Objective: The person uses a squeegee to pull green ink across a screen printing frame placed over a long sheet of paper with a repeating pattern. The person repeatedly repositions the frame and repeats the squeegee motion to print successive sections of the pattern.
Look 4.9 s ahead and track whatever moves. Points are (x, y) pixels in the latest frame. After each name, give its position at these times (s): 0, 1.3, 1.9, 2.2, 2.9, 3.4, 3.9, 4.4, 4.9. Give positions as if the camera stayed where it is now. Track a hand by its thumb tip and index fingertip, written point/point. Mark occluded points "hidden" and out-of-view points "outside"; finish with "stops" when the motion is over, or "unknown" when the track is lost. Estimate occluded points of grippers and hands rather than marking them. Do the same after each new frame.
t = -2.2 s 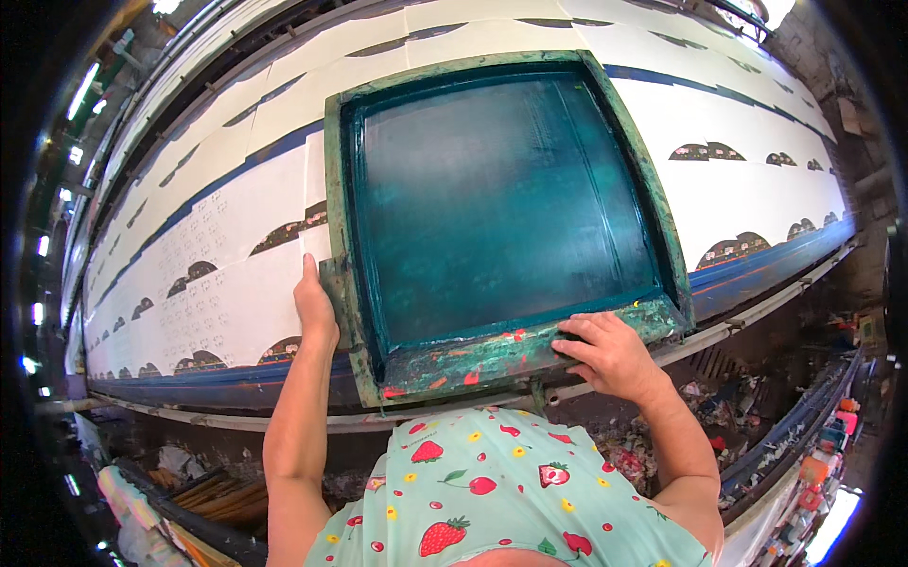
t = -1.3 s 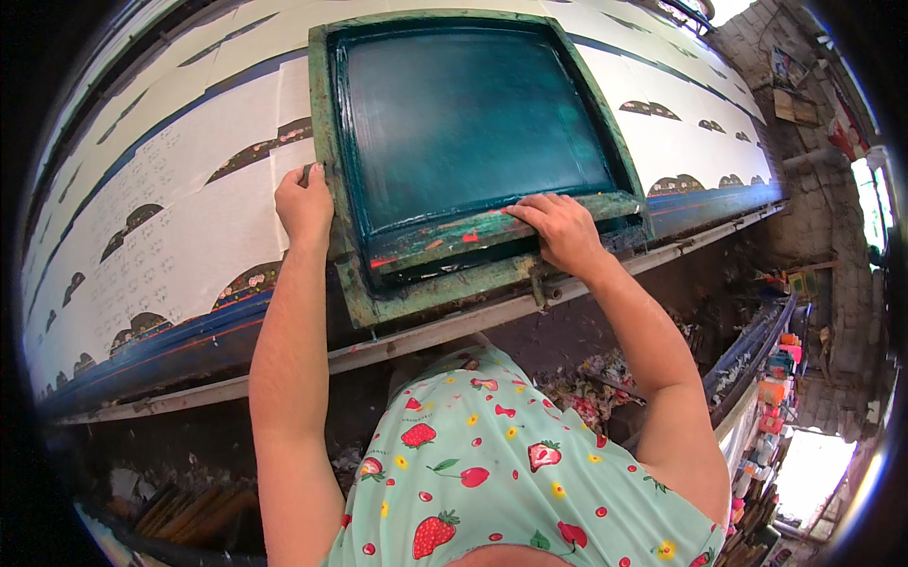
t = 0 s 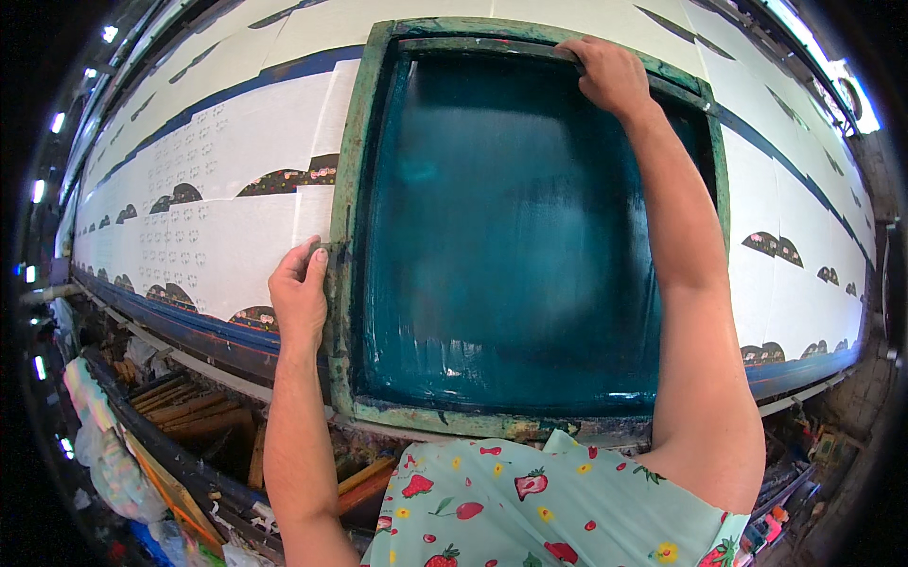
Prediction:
green screen printing frame: (522, 227) (547, 235) (572, 260) (581, 249) (590, 245) (753, 293) (819, 305) (827, 308) (827, 304)
paint-stained squeegee: (556, 57) (530, 402) (560, 423) (569, 410) (590, 418) (769, 414) (812, 393) stops
left hand: (322, 252)/(319, 238) (328, 206)/(330, 202) (288, 217)/(287, 222) (285, 218)/(282, 225) (273, 214)/(292, 236) (444, 181)/(475, 218) (763, 266)/(743, 281) (778, 292)/(765, 300) (776, 293)/(764, 300)
right hand: (590, 64)/(563, 46) (525, 413)/(538, 380) (692, 376)/(704, 353) (711, 343)/(719, 309) (757, 340)/(738, 303) (829, 332)/(822, 302) (844, 332)/(836, 315) (849, 339)/(840, 319) (845, 341)/(840, 323)

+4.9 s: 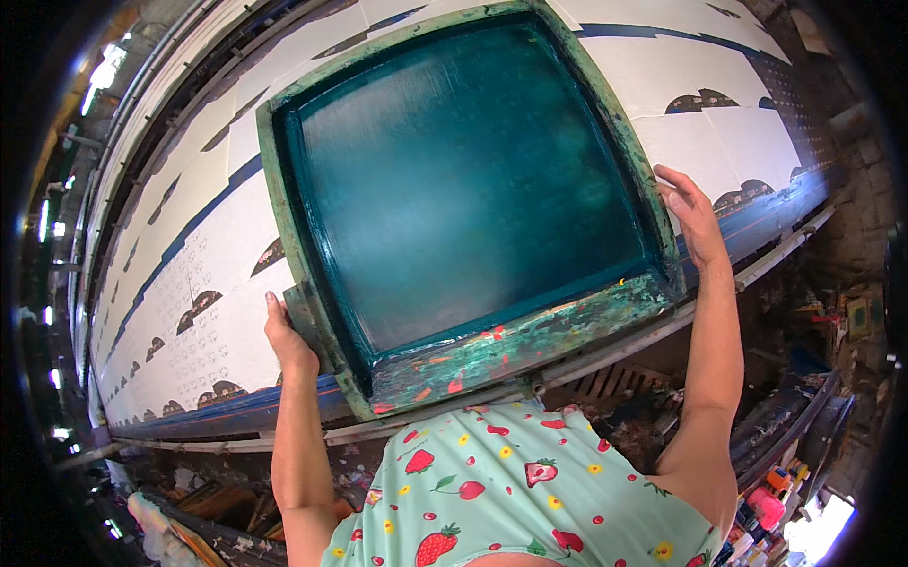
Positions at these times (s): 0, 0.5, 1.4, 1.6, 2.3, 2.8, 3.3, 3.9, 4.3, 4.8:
green screen printing frame: (465, 198) (463, 213) (444, 219) (448, 218) (447, 210) (451, 211) (457, 210) (465, 210) (474, 196) (455, 200)
paint-stained squeegee: (522, 340) (512, 342) (480, 293) (450, 219) (402, 77) (406, 75) (441, 147) (503, 310) (517, 327) (539, 332)
left hand: (267, 295)/(304, 294) (291, 281)/(323, 286) (302, 268)/(319, 275) (299, 273)/(315, 281) (297, 288)/(310, 300) (295, 298)/(309, 302) (299, 280)/(307, 288) (300, 266)/(307, 271) (297, 267)/(303, 271) (279, 289)/(282, 299)
right hand: (668, 195)/(656, 171) (560, 351)/(538, 339) (507, 291)/(476, 279) (477, 218)/(446, 208) (420, 78)/(397, 72) (426, 70)/(403, 67) (456, 148)/(435, 139) (516, 314)/(496, 304) (505, 363)/(498, 326) (642, 244)/(643, 208)

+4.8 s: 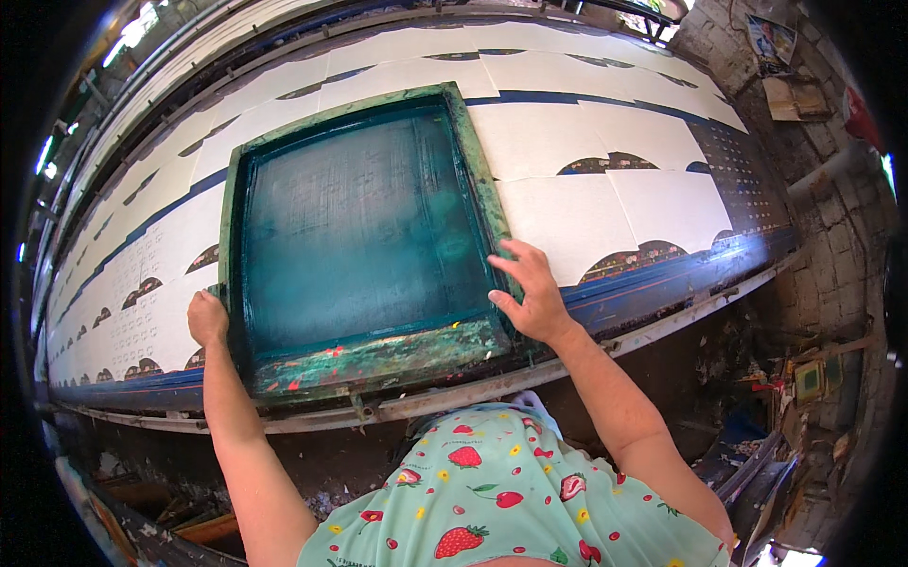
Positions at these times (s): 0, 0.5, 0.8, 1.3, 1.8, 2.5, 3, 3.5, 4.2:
green screen printing frame: (362, 244) (370, 239) (384, 235) (499, 203) (662, 178) (694, 182) (638, 194) (657, 196) (670, 191)
paint-stained squeegee: (376, 360) (375, 364) (386, 359) (537, 308) (700, 260) (724, 262) (720, 262) (719, 261) (703, 259)
left hand: (204, 289)/(206, 299) (207, 294)/(212, 307) (200, 286)/(218, 307) (230, 229)/(264, 256) (473, 156)/(493, 189) (577, 179)/(579, 200) (564, 183)/(570, 206) (576, 189)/(575, 210) (588, 190)/(571, 198)
right hand: (492, 294)/(494, 259) (538, 250)/(528, 235) (550, 233)/(524, 220) (661, 180)/(630, 165) (733, 187)/(716, 179) (754, 202)/(739, 194) (738, 224)/(740, 209) (729, 268)/(723, 255) (718, 260)/(707, 249)

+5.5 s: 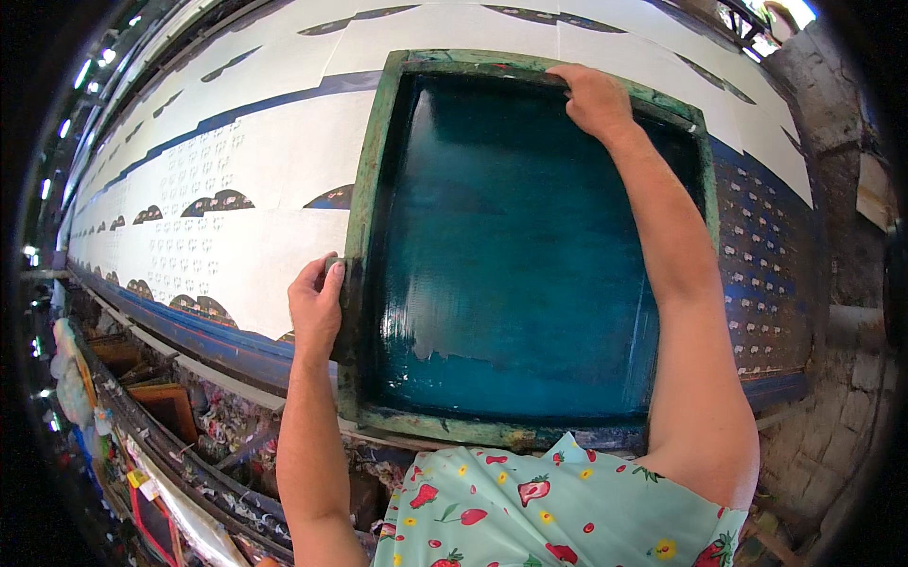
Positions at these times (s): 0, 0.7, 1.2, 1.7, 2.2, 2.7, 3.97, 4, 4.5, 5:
green screen printing frame: (528, 248) (527, 255) (536, 259) (543, 247) (576, 277) (569, 277) (760, 397) (763, 399) (790, 373) (837, 367)
paint-stained squeegee: (553, 78) (552, 155) (524, 365) (529, 407) (524, 394) (529, 408) (656, 489) (660, 490) (714, 462) (763, 475)
left hand: (338, 264)/(336, 255) (344, 249)/(343, 244) (344, 232)/(346, 228) (332, 222)/(335, 221) (319, 216)/(317, 242) (295, 225)/(325, 246) (336, 275)/(410, 270) (354, 292)/(419, 273) (603, 403)/(547, 323) unknown
right hand: (574, 90)/(552, 68) (573, 165)/(552, 144) (549, 376)/(529, 359) (508, 435)/(518, 403) (682, 382)/(704, 348) (723, 371)/(713, 339) (801, 482)/(809, 452) (801, 481)/(809, 452) (828, 431)/(828, 404) (856, 412)/(856, 387)

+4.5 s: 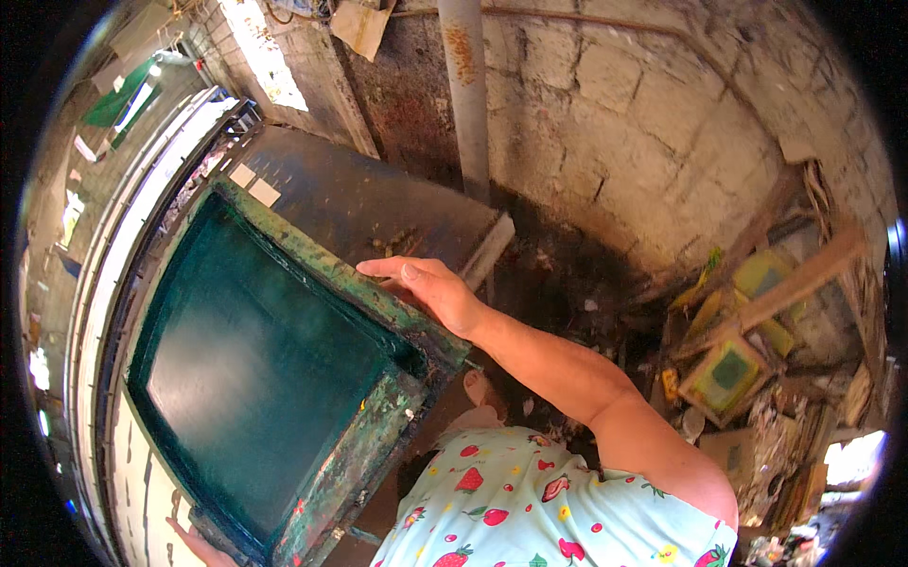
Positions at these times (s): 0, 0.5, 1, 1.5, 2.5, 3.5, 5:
green screen printing frame: (270, 376) (207, 352) (171, 379) (180, 433) (169, 490) (142, 372) (215, 144)
paint-stained squeegee: (352, 468) (303, 466) (287, 458) (305, 458) (277, 455) (241, 342) (284, 132)
left hand: (163, 512)/(191, 500) (116, 517)/(132, 518) unknown
right hand: (401, 267)/(361, 269) (366, 194)/(327, 210) (295, 197)/(262, 220) (234, 231)/(211, 267) (167, 287)/(162, 327) (181, 214)/(176, 249) (267, 66)/(253, 85)

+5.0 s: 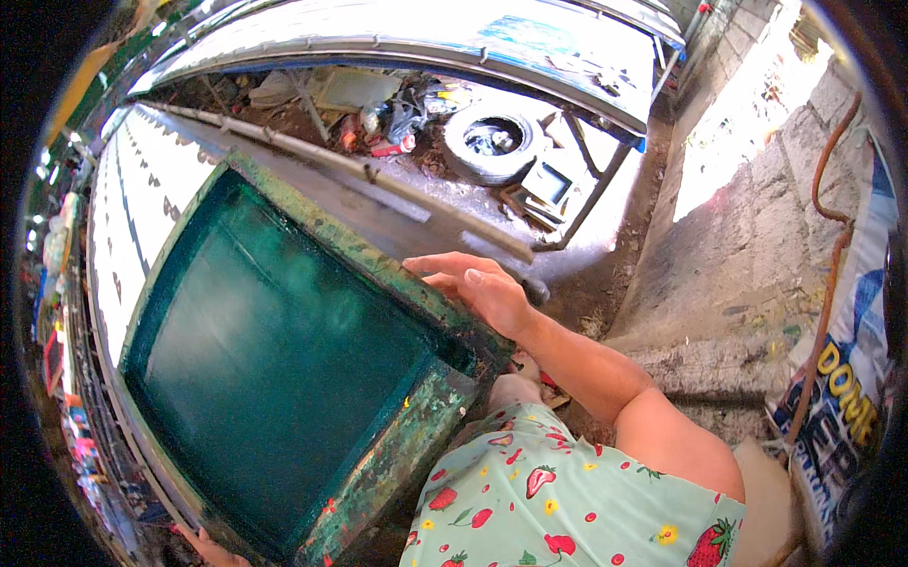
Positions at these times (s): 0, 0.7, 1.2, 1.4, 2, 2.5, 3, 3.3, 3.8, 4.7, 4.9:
green screen printing frame: (284, 366) (388, 220) (345, 275) (351, 307) (295, 351) (264, 317) (255, 307) (270, 308) (285, 308) stops
paint-stained squeegee: (390, 468) (520, 278) (491, 259) (489, 267) (390, 248) (341, 212) (333, 201) (339, 208) (346, 220) (333, 225) (337, 227)
left hand: (187, 521)/(173, 513) (234, 480)/(218, 483) outside outside (541, 566)/outside (463, 480)/(447, 451) (418, 453)/(418, 437) (403, 446)/(412, 430) (310, 262)/(270, 281) (406, 215)/(407, 212) (407, 399)/(412, 417)
right hand: (464, 272)/(413, 263) (559, 96)/(517, 104) (437, 69)/(396, 98) (392, 92)/(360, 126) (228, 175)/(220, 216) (221, 175)/(219, 207) (221, 167)/(219, 199) (249, 189)/(224, 198) (325, 186)/(319, 204) (314, 203)/(314, 222) (319, 203)/(316, 224)

